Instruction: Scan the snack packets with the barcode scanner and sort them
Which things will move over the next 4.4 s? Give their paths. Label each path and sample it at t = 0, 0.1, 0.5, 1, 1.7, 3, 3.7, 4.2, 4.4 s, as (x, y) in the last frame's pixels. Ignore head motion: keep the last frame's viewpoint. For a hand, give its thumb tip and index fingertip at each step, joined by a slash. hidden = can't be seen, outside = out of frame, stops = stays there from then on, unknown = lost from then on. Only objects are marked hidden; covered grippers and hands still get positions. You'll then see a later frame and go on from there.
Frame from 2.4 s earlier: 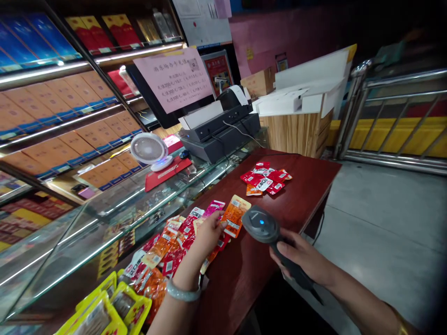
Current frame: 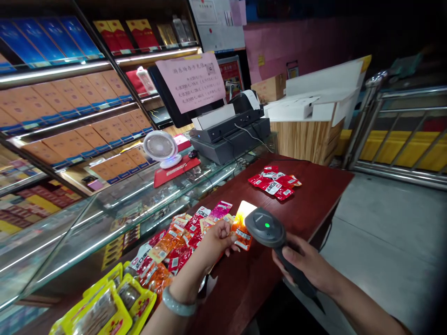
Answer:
handheld barcode scanner: (277, 242) (276, 241) (293, 226) (304, 224) (292, 230) (283, 218) (275, 242) (299, 233) (300, 234)
orange snack packet: (242, 226) (241, 226) (244, 205) stops
red and white snack packet: (279, 191) (279, 191) (279, 191) (278, 189) (263, 218) (240, 260) stops
red snack packet: (259, 181) (259, 181) (259, 181) (259, 181) (259, 181) (255, 182) (230, 229) stops
left hand: (243, 237)/(229, 234) (240, 237)/(226, 234) (221, 212)/(218, 213) (269, 185)/(269, 189) (264, 218)/(255, 223) (248, 182)/(246, 184) (214, 205)/(211, 206) (277, 187)/(263, 180) (280, 196)/(267, 185)
right hand: (281, 249)/(272, 249) (281, 248)/(273, 248) (296, 230)/(287, 232) (307, 228)/(294, 225) (298, 236)/(287, 239) (286, 219)/(276, 220) (282, 244)/(268, 244) (306, 236)/(289, 233) (307, 236)/(291, 232)

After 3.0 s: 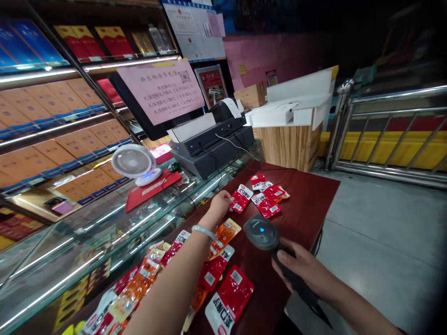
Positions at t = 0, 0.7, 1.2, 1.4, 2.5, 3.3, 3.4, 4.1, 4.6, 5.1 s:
handheld barcode scanner: (273, 247) (265, 284) (292, 266) (293, 265) (296, 286) (272, 296) (270, 296) (274, 302) (271, 294) (295, 250)
red snack packet: (241, 198) (211, 269) (211, 269) (211, 269) (211, 269) hidden hidden hidden hidden hidden
red snack packet: (265, 205) (265, 205) (267, 206) (270, 212) (231, 233) (206, 275) (206, 275) (206, 275) hidden hidden
orange snack packet: (277, 194) (277, 194) (277, 194) (277, 194) (242, 220) (234, 245) (234, 245) (229, 232) (207, 268) (207, 268)
red snack packet: hidden hidden hidden hidden (253, 202) (253, 202) (253, 202) (253, 202) (253, 202) (258, 192)
left hand: (234, 198)/(231, 200) (195, 233)/(191, 233) (265, 201)/(250, 194) (269, 212)/(255, 199) (228, 227)/(219, 221) (180, 259)/(175, 251) (197, 240)/(193, 237) (228, 231)/(218, 231) (203, 243)/(195, 239) (260, 198)/(248, 195)
right hand: (276, 250)/(265, 246) (273, 292)/(258, 284) (301, 273)/(281, 262) (301, 272)/(283, 260) (301, 298)/(285, 283) (280, 311)/(264, 293) (278, 313)/(262, 294) (283, 319)/(266, 300) (278, 310)/(263, 293) (301, 256)/(285, 244)

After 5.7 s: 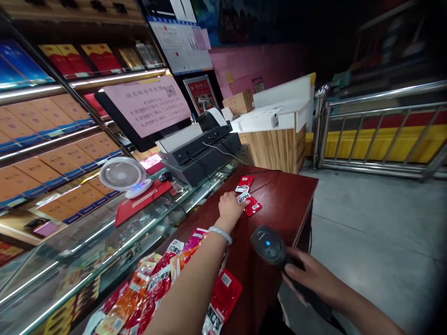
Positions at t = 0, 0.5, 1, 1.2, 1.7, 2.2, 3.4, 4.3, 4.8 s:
handheld barcode scanner: (280, 259) (283, 269) (262, 293) (251, 303) (258, 221) (260, 201) outside (228, 313) (239, 291)
orange snack packet: (193, 284) (193, 284) (193, 284) (193, 284) (193, 284) (193, 284) (193, 284) (193, 284) (210, 255)
red snack packet: (250, 205) (242, 224) (214, 257) (193, 284) hidden hidden hidden hidden hidden
left hand: (247, 202)/(236, 195) (245, 230)/(238, 214) (216, 250)/(213, 244) (195, 272)/(194, 255) (241, 191)/(234, 192) (244, 193)/(239, 189) outside/(121, 321) (157, 290)/(159, 271) (207, 272)/(196, 260)
right hand: (283, 264)/(271, 255) (286, 278)/(274, 264) (264, 305)/(256, 291) (257, 324)/(248, 308) (257, 219)/(255, 225) (257, 195)/(259, 205) outside (225, 325)/(230, 315) (238, 280)/(245, 305)

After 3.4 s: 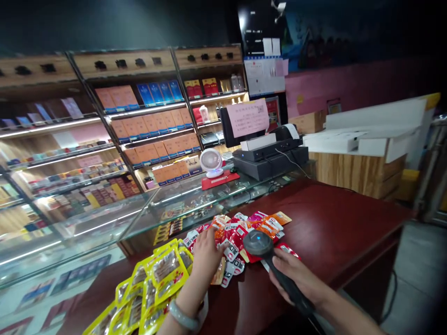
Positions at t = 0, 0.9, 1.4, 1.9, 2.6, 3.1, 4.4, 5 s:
handheld barcode scanner: (269, 257) (294, 251) (304, 244) (301, 237) stops
orange snack packet: (269, 228) (269, 228) (271, 227) (269, 219) (268, 208) (292, 203) stops
red and white snack packet: hidden hidden hidden hidden hidden (273, 220) hidden (281, 199)
left hand: (224, 242)/(218, 230) (252, 215)/(249, 209) (269, 235)/(259, 226) unknown
right hand: (271, 255)/(267, 259) (294, 252)/(293, 257) (306, 236)/(308, 256) (304, 237)/(299, 244) (304, 235)/(292, 239) (307, 235)/(294, 235) (306, 236)/(293, 238) (308, 236)/(301, 244)

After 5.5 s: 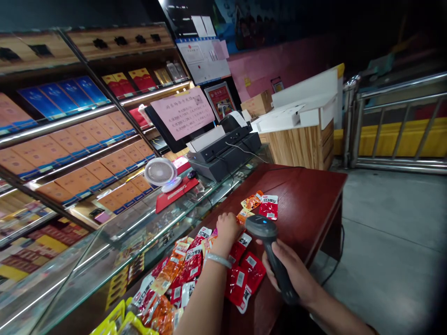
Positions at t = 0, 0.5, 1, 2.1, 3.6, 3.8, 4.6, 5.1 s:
handheld barcode scanner: (269, 243) (269, 245) (281, 247) (253, 255) (255, 254) (254, 259) (256, 258) (252, 261)
orange snack packet: (244, 216) (239, 219) (253, 225) stops
orange snack packet: hidden hidden (211, 248) (218, 239) (239, 215) (239, 215) (239, 215) hidden
magenta snack packet: hidden hidden (221, 226) (221, 226) (219, 229) (210, 226) (224, 222) (224, 222)
red and white snack packet: hidden hidden hidden hidden hidden hidden (227, 247) (214, 221)
left hand: (242, 224)/(235, 219) (238, 227)/(231, 222) (247, 228)/(239, 210) (222, 239)/(213, 235) (221, 228)/(223, 224) (217, 222)/(221, 223) (240, 250)/(232, 241) (217, 221)/(221, 222)
right hand: (271, 242)/(260, 243) (270, 248)/(263, 253) (283, 251)/(277, 255) (253, 254)/(253, 262) (256, 258)/(253, 264) (256, 263)/(255, 270) (258, 261)/(255, 264) (255, 264)/(255, 272)

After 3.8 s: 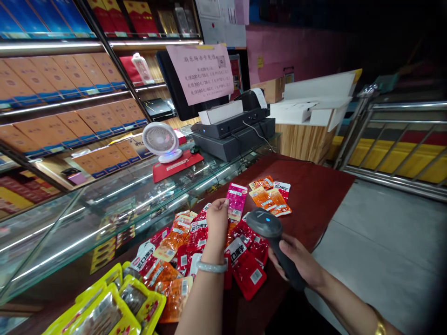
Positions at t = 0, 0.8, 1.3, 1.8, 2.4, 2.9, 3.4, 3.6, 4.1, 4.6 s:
magenta snack packet: (236, 201) (271, 198) stops
red and white snack packet: hidden (244, 225) (232, 198) (235, 200) (253, 171) stops
orange snack packet: hidden hidden (239, 224) (239, 224) (244, 221) (242, 215) (243, 218) (243, 213) (260, 200) (260, 200)
left hand: (228, 200)/(231, 202) (247, 229)/(239, 220) (227, 199)/(230, 201) (229, 199)/(232, 202) (248, 218)/(240, 209) (234, 208)/(235, 210) (234, 208)/(235, 211) (235, 203)/(236, 205) (259, 243)/(251, 222) (263, 234)/(259, 220)
right hand: (279, 242)/(271, 249) (280, 240)/(270, 243) (280, 243)/(271, 250) (281, 244)/(271, 248) (282, 242)/(271, 247) (283, 237)/(269, 239) stops

